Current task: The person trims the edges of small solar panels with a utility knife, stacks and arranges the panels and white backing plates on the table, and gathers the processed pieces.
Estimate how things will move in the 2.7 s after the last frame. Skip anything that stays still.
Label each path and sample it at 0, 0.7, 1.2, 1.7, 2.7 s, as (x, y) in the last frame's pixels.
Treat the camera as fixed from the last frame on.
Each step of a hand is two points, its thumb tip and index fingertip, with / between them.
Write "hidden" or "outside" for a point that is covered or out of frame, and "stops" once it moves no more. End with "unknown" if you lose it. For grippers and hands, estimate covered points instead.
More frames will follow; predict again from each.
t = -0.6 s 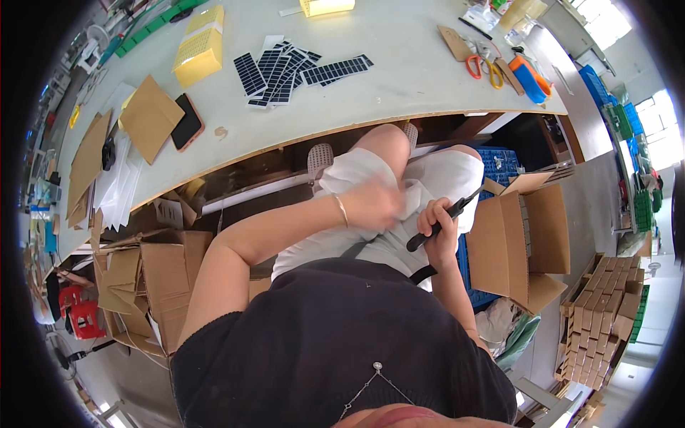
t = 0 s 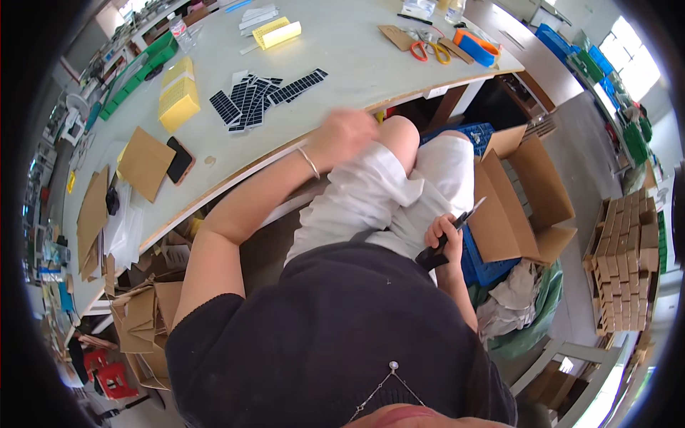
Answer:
black utility knife: (449, 232) (412, 174) (446, 91) (548, 150) (586, 395)
small rectangular solar panel: (298, 87) (296, 97) (422, 75) (533, 111) (604, 370)
left hand: (361, 144)/(367, 133) (290, 108)/(285, 93) (420, 87)/(419, 89) (522, 122)/(522, 127) (606, 352)/(602, 353)
right hand: (442, 218)/(441, 225) (401, 161)/(401, 166) (436, 79)/(436, 86) (543, 128)/(540, 139) (594, 388)/(590, 391)

